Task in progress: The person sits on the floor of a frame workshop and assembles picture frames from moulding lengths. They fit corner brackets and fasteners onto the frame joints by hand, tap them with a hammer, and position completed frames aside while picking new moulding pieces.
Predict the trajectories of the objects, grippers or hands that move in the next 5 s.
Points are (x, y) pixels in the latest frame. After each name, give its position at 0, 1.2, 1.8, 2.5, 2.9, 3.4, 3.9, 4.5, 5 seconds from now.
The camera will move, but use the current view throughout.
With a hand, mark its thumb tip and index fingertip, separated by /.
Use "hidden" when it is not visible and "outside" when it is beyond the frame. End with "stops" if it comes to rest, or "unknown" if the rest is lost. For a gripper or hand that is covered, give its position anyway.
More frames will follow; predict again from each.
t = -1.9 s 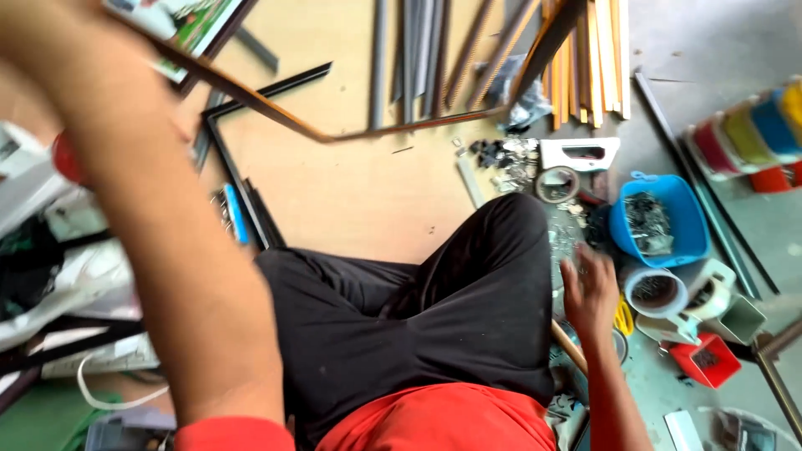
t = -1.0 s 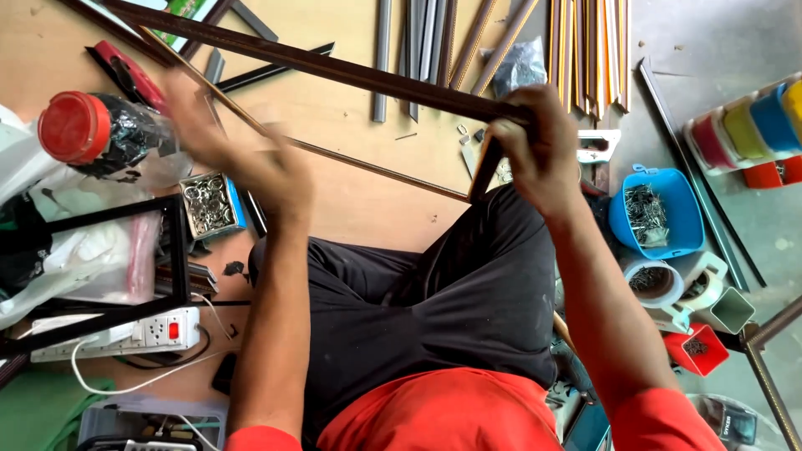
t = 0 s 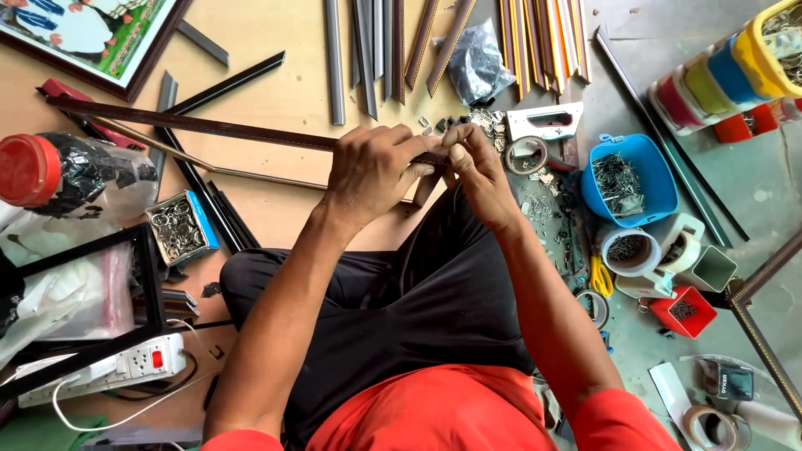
dark brown picture frame with gold trim: (251, 138) (248, 139) (239, 140) (285, 149) (304, 153) (309, 147) (308, 148) (284, 143) (248, 141)
small metal nail: hidden hidden hidden hidden hidden hidden (635, 195) (575, 179) (426, 152)
left hand: (428, 168)/(432, 141) (458, 196)/(405, 170) (460, 183)/(406, 168) (452, 172)/(402, 174) (445, 171)/(392, 179) (439, 163)/(389, 176) (443, 167)/(386, 175) (452, 163)/(407, 164) (455, 170)/(406, 167)
right hand: (457, 144)/(446, 145) (444, 158)/(444, 139) (433, 177)/(432, 154) (566, 137)/(568, 125) (614, 185)/(614, 175) (607, 184)/(611, 180) (632, 193)/(635, 186) (589, 172)/(584, 165) (442, 147)/(441, 150)

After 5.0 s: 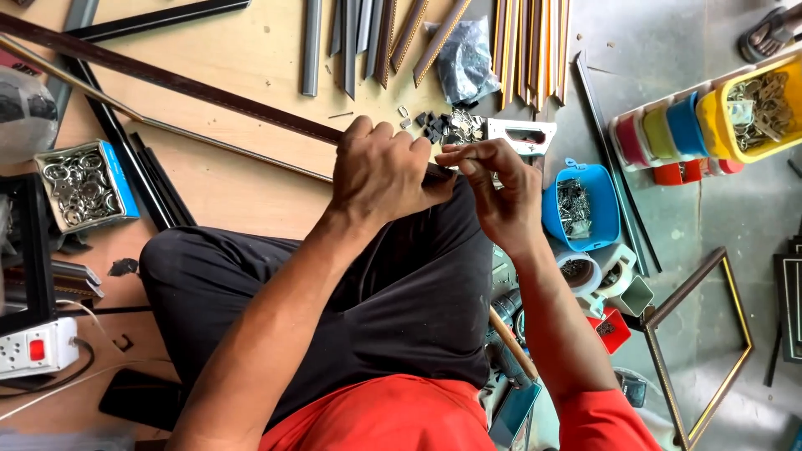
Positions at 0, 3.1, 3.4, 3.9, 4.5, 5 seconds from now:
dark brown picture frame with gold trim: (219, 103) hidden (313, 42) (271, 103) (278, 104) (283, 108)
right hand: (463, 157)/(459, 159) (522, 150)/(501, 142) (522, 155)/(519, 156) (586, 171)/(586, 174) (571, 201)/(577, 201) (578, 207)/(580, 206)

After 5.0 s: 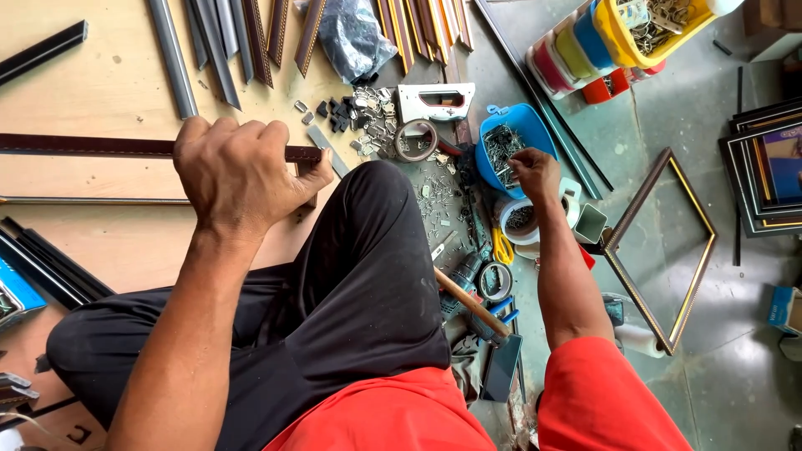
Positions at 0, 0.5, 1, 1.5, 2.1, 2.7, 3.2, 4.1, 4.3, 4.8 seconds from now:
dark brown picture frame with gold trim: (113, 150) (110, 151) (61, 155) (58, 153) (39, 156) (50, 160) (60, 159) (89, 155) (93, 157) (46, 164)
wooden-handled hammer: (475, 306) (475, 306) (475, 306) (475, 306) (475, 306) (475, 306) (475, 306) (475, 306) (474, 287) (489, 249)
small metal nail: (511, 163) (523, 159) (535, 146) (504, 144) (363, 148) (317, 155) (312, 156) hidden hidden hidden
left hand: (331, 146)/(273, 163) (336, 151)/(278, 162) (343, 160)/(278, 164) (344, 154)/(287, 165) (338, 154)/(291, 161) (356, 166)/(291, 163) (352, 164)/(291, 164) (350, 156)/(293, 166) (347, 151)/(290, 165) (346, 162)/(290, 168)
right hand: (510, 160)/(512, 157) (516, 156)/(520, 155) (527, 137)/(528, 138) (516, 145)/(508, 136) (376, 147)/(368, 142) (327, 153)/(325, 148) (321, 154)/(319, 153) (418, 172)/(430, 138) (451, 264)/(455, 248) (487, 229)/(486, 212)

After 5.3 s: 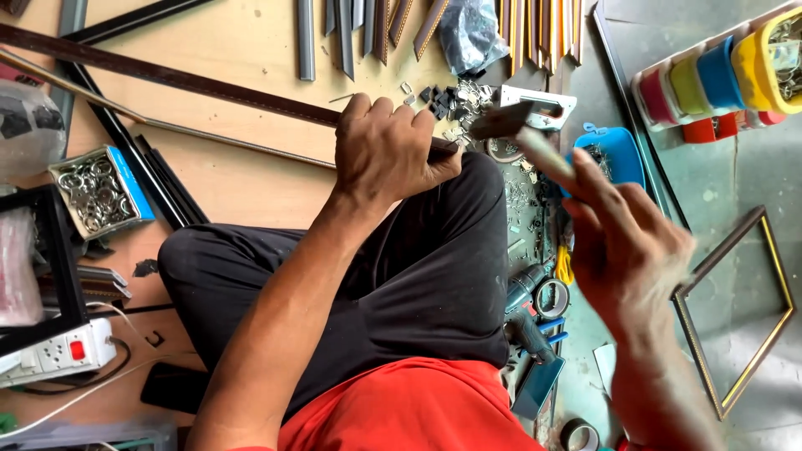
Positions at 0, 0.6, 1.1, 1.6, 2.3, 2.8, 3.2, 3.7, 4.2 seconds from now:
dark brown picture frame with gold trim: (226, 95) (226, 94) (231, 102) (219, 82) (220, 92) (219, 86) (271, 78) (190, 61) (182, 66)
wooden-handled hammer: (564, 173) (534, 167) (582, 214) (614, 154) (561, 166) (534, 300) (525, 287) stops
left hand: (474, 151)/(411, 144) (471, 157)/(412, 149) (471, 151)/(413, 144) (470, 164)/(410, 146) (473, 144)/(422, 137) (431, 117)/(421, 119) (420, 138)/(427, 115) (414, 131)/(420, 114) (417, 138)/(417, 113)
right hand: (587, 193)/(597, 154) (569, 217)/(571, 184) (555, 218)/(556, 200) (594, 202)/(575, 183) (561, 196)/(570, 177) (504, 266)/(511, 252) (592, 183)/(589, 176) (572, 174)/(574, 170) (599, 171)/(609, 162)

